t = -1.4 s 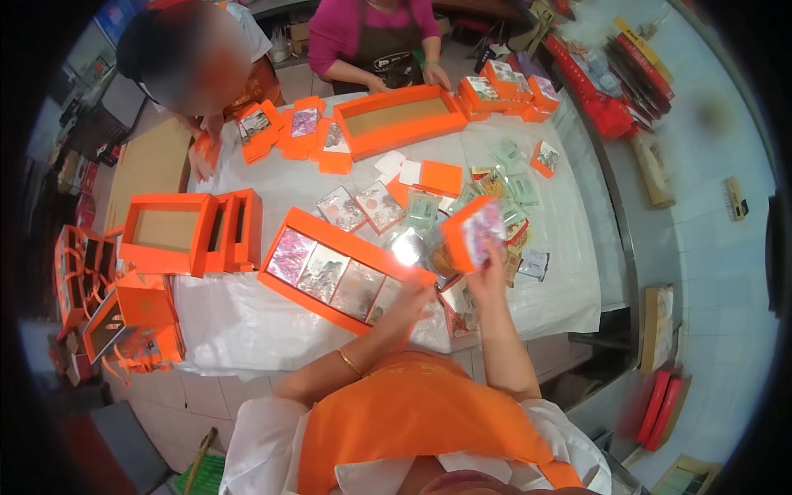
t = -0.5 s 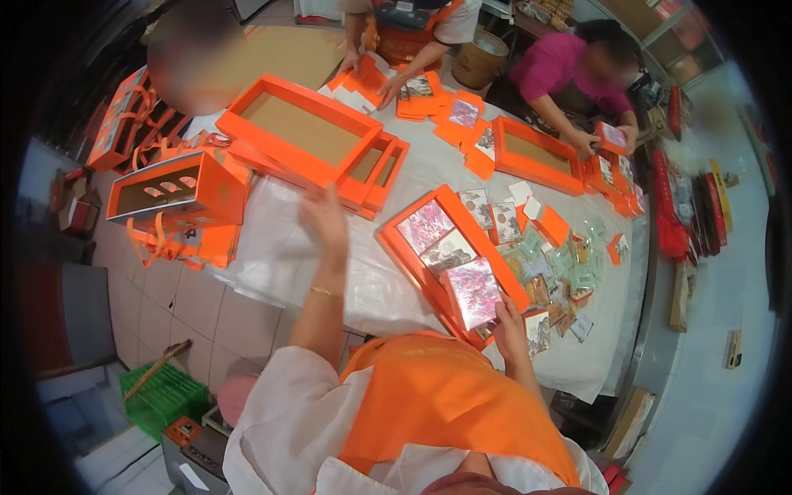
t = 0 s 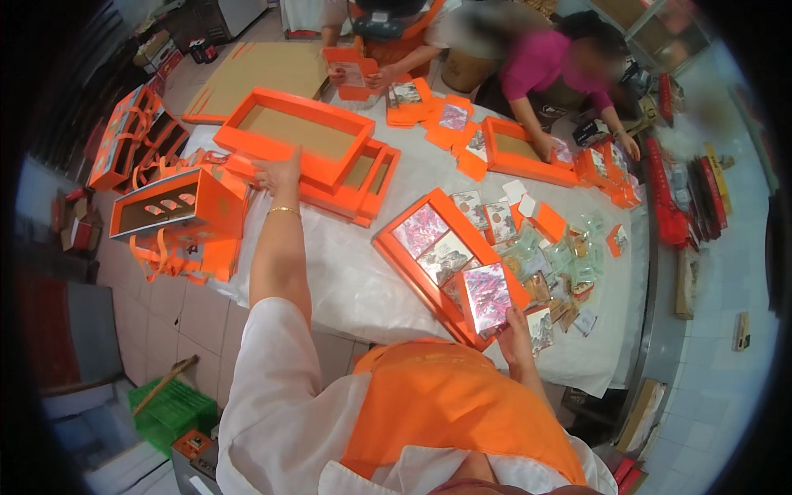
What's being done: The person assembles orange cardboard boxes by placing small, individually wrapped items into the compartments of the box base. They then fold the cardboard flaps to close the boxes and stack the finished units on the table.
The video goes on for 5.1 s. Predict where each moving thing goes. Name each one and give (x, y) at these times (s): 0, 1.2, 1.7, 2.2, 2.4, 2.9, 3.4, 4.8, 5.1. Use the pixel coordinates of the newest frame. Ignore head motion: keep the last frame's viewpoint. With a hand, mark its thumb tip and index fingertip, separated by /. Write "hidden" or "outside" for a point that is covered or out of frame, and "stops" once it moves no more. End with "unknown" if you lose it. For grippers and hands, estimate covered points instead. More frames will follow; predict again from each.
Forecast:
small pink floral box: (486, 297) (548, 300) (489, 282) (451, 276) (447, 273) (448, 276) (444, 291) (441, 297) (435, 301)
long orange cardboard tray: (295, 134) (477, 291) (498, 286) (501, 281) (499, 282) (505, 279) (500, 291) (500, 295) (501, 298)
left hand: (299, 149)/(251, 163) (418, 247)/(445, 219) (431, 240)/(427, 213) (421, 266)/(419, 243) (420, 268)/(418, 246) (437, 252)/(440, 233) (417, 260)/(444, 236) (421, 272)/(438, 263) (411, 275)/(431, 268)
right hand: (510, 309)/(503, 300) (583, 287)/(570, 272) (506, 263)/(513, 250) (447, 248)/(452, 234) (443, 243)/(446, 230) (457, 257)/(453, 247) (450, 273)/(446, 264) (464, 283)/(469, 266) (448, 291)/(464, 276)

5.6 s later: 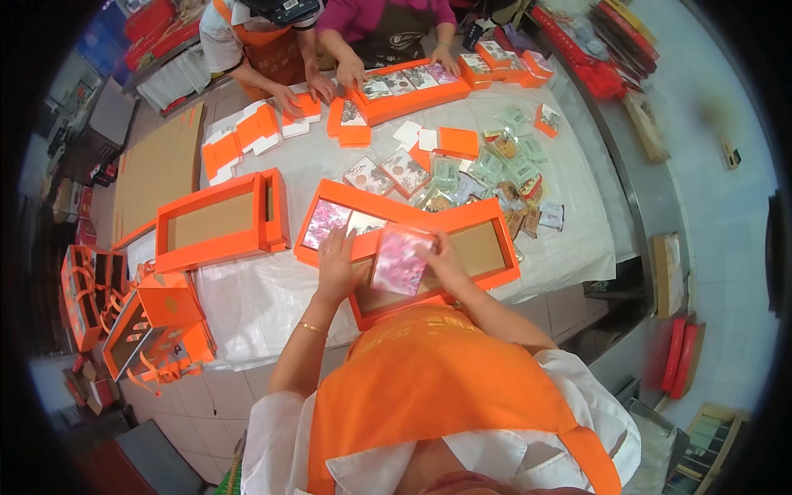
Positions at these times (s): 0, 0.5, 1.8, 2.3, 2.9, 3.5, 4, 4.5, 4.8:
small pink floral box: (402, 259) (420, 270) (419, 265) (419, 265) (421, 263) (418, 267) (417, 274) (413, 281) (414, 282)
left hand: (366, 263)/(353, 231) (380, 254)/(371, 222) (425, 293)/(442, 268) (419, 294)/(439, 266) (434, 295)/(448, 280) (441, 299)/(450, 278) (418, 275)/(392, 250) (417, 309)/(395, 273) (416, 311)/(394, 268)
right hand: (415, 249)/(421, 234) (420, 247)/(428, 253) (449, 304)/(448, 284) (450, 304)/(451, 288) (451, 310)/(452, 293) (447, 312)/(448, 295) (431, 270)/(436, 250) (423, 274)/(430, 252) (423, 277)/(430, 253)

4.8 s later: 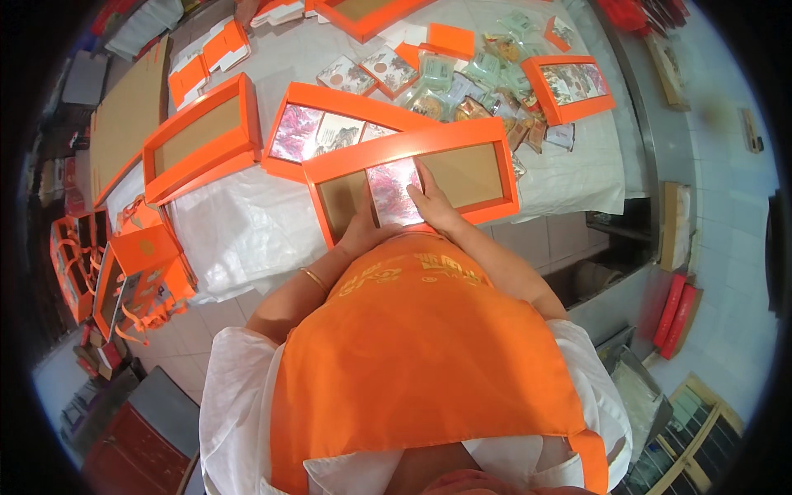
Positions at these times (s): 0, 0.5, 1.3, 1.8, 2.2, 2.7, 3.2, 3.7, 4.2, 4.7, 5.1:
small pink floral box: (396, 193) (371, 203) (303, 190) (273, 165) (275, 171) (278, 172) (299, 165) (305, 170) (297, 171) (293, 170) (299, 171)
long orange cardboard tray: (412, 186) (406, 190) (375, 163) (350, 152) (349, 153) (349, 153) (366, 146) (369, 148) (365, 149) (364, 149) (369, 154)
small mountain-print box: hidden hidden (505, 155) (500, 160) (487, 157) (486, 170) (412, 134) (387, 144) (390, 145) (375, 150) (343, 158)
left hand: (397, 226)/(373, 177) (323, 202)/(298, 188) (285, 183)/(271, 168) (261, 148)/(256, 143) (257, 163)/(254, 161) (263, 170)/(258, 167) (274, 169)/(268, 160) (283, 171)/(274, 162) (365, 205)/(358, 184) (340, 194)/(325, 175) (289, 177)/(272, 163)
right hand: (406, 188)/(416, 160) (392, 204)/(391, 180) (463, 167)/(476, 145) (472, 178)/(486, 163) (486, 181)/(510, 145) (490, 172)/(505, 143) (419, 136)/(439, 112) (390, 140)/(406, 125) (389, 141)/(404, 126) (380, 154)/(395, 120) (347, 166)/(364, 137)

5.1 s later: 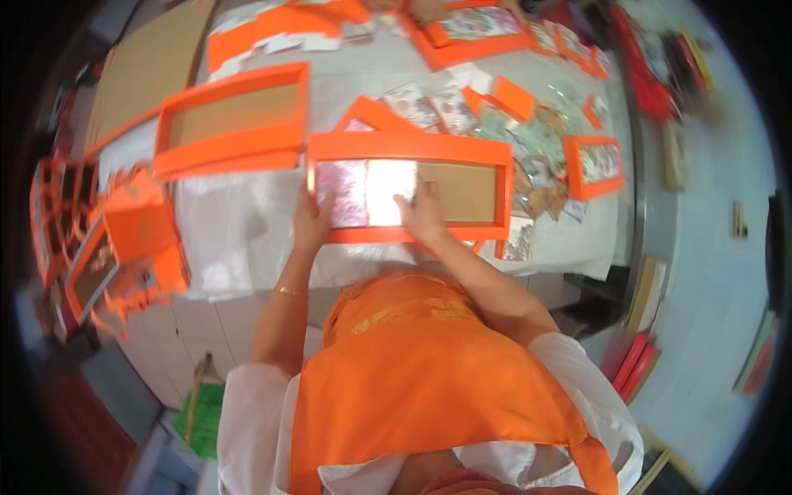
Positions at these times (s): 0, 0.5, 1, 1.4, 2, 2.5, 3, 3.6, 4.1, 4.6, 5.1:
small pink floral box: (342, 192) (304, 210) (307, 209) (340, 206) (348, 213) (342, 212) (342, 212) (342, 212) (342, 212) (348, 207) (347, 194)
long orange cardboard tray: (410, 189) (376, 202) (383, 196) (415, 198) (414, 208) (402, 203) (402, 203) (402, 203) (402, 203) (418, 200) (418, 201)
small mountain-print box: (392, 192) (361, 206) (364, 204) (397, 201) (400, 211) (391, 209) (391, 209) (391, 209) (391, 209) (400, 207) (404, 215)
small red-sun print box: (452, 111) (452, 111) (452, 111) (452, 111) hidden hidden (426, 87) (522, 98) (544, 136) (471, 195) (464, 208)
long orange cardboard tray: (468, 30) (468, 30) (468, 30) (468, 30) (468, 30) (335, 143) (305, 161) (258, 313) (272, 251) stops
left hand: (329, 195)/(310, 174) (292, 210)/(279, 193) (291, 212)/(282, 199) (322, 213)/(309, 196) (334, 217)/(315, 196) (295, 193)/(295, 186) (264, 208)/(257, 203) (241, 357)/(241, 345) (255, 280)/(247, 282) (324, 203)/(310, 182) (431, 174)/(436, 142)
right hand: (392, 199)/(412, 173) (485, 213)/(494, 202) (494, 210)/(505, 194) (525, 181)/(525, 175) (441, 118)/(452, 106) (424, 110)/(427, 107) (432, 90)/(436, 91) (540, 104)/(528, 98) (562, 146)/(554, 138) (488, 196)/(498, 177) (477, 199)/(484, 177)

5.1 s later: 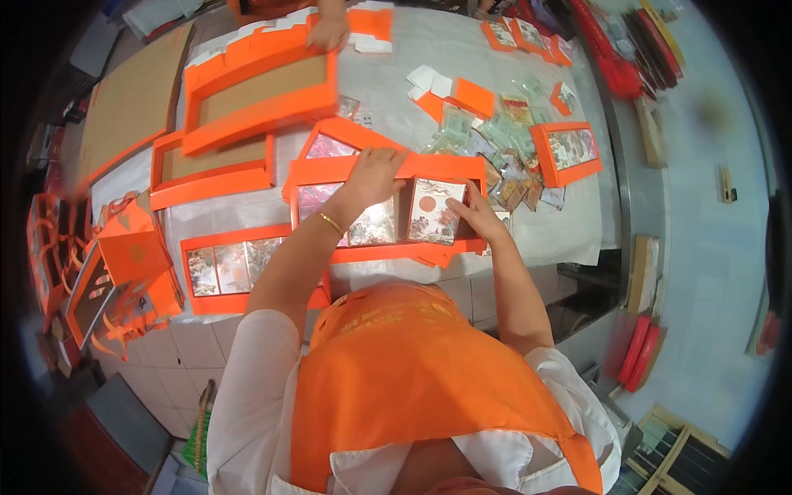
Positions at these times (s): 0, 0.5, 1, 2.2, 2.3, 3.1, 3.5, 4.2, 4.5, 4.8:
small pink floral box: (319, 207) (322, 202) (334, 206) (330, 204) (324, 171) (313, 180) hidden hidden hidden hidden
long orange cardboard tray: (389, 208) (391, 206) (394, 204) (394, 202) (394, 179) (389, 183) hidden hidden hidden hidden
small mountain-print box: (374, 222) (377, 218) (391, 222) (382, 205) (377, 178) (366, 180) hidden hidden hidden hidden
small red-sun print box: (436, 210) (434, 212) (447, 211) (422, 205) (417, 186) (390, 182) hidden hidden hidden hidden
small mountain-print box: (495, 241) (495, 241) (495, 241) (495, 241) (495, 241) (494, 225) (483, 235) (475, 239) (517, 192) (459, 182)
left hand: (400, 182)/(403, 151) (402, 179)/(407, 148) (415, 175)/(422, 148) (310, 195)/(297, 180) (293, 165)/(278, 156) (287, 172)/(277, 169) unknown
right hand: (448, 201)/(455, 180) (444, 201)/(449, 181) (461, 199)/(463, 184) (487, 214)/(488, 209) (479, 207)/(474, 204) (488, 229)/(508, 224) (479, 234)/(490, 232) (482, 227)/(485, 234) (531, 193)/(526, 191) (469, 171)/(487, 157)

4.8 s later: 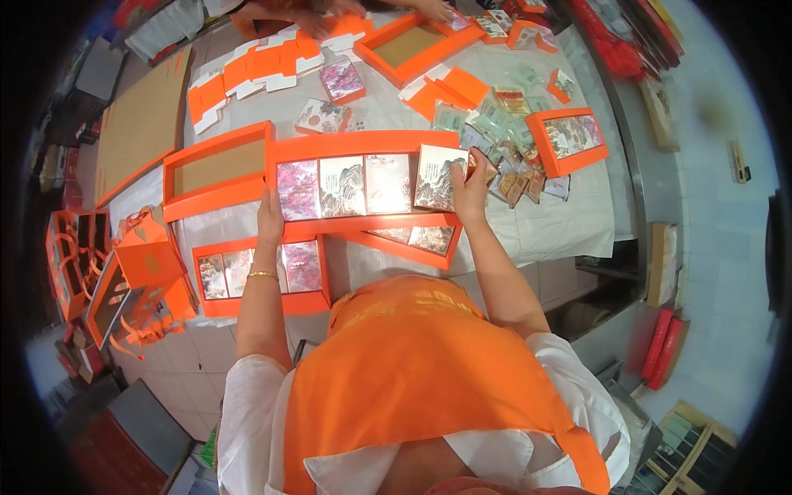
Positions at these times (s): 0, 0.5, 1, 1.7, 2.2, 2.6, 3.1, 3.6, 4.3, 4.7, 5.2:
small pink floral box: hidden (316, 183) (318, 181) (312, 185) (300, 188) (298, 190) (298, 188) (296, 186) (315, 154) (325, 166) (319, 169)
long orange cardboard tray: hidden (383, 176) (378, 176) (376, 179) (368, 183) (366, 183) (364, 183) (362, 182) (385, 169) (389, 182) (381, 169)
small mountain-print box: hidden (362, 180) (363, 179) (356, 183) (344, 187) (341, 187) (340, 185) (339, 183) (364, 162) (371, 176) (368, 168)
small red-sun print box: hidden (403, 181) (401, 179) (397, 182) (389, 185) (387, 184) (387, 183) (385, 182) (409, 176) (412, 190) (411, 170)
small mountain-print box: (441, 178) (454, 182) (446, 176) (442, 182) (436, 182) (434, 184) (433, 183) (431, 183) (452, 193) (451, 205) (451, 177)
right hand: (454, 166)/(472, 151) (457, 170)/(468, 153) (463, 162)/(467, 147) (459, 173)/(462, 152) (418, 203)/(426, 171) (469, 215)/(475, 191) (471, 224)/(463, 201) (463, 201)/(459, 191) (472, 220)/(472, 206) (477, 225)/(458, 224) (479, 212)/(477, 210)

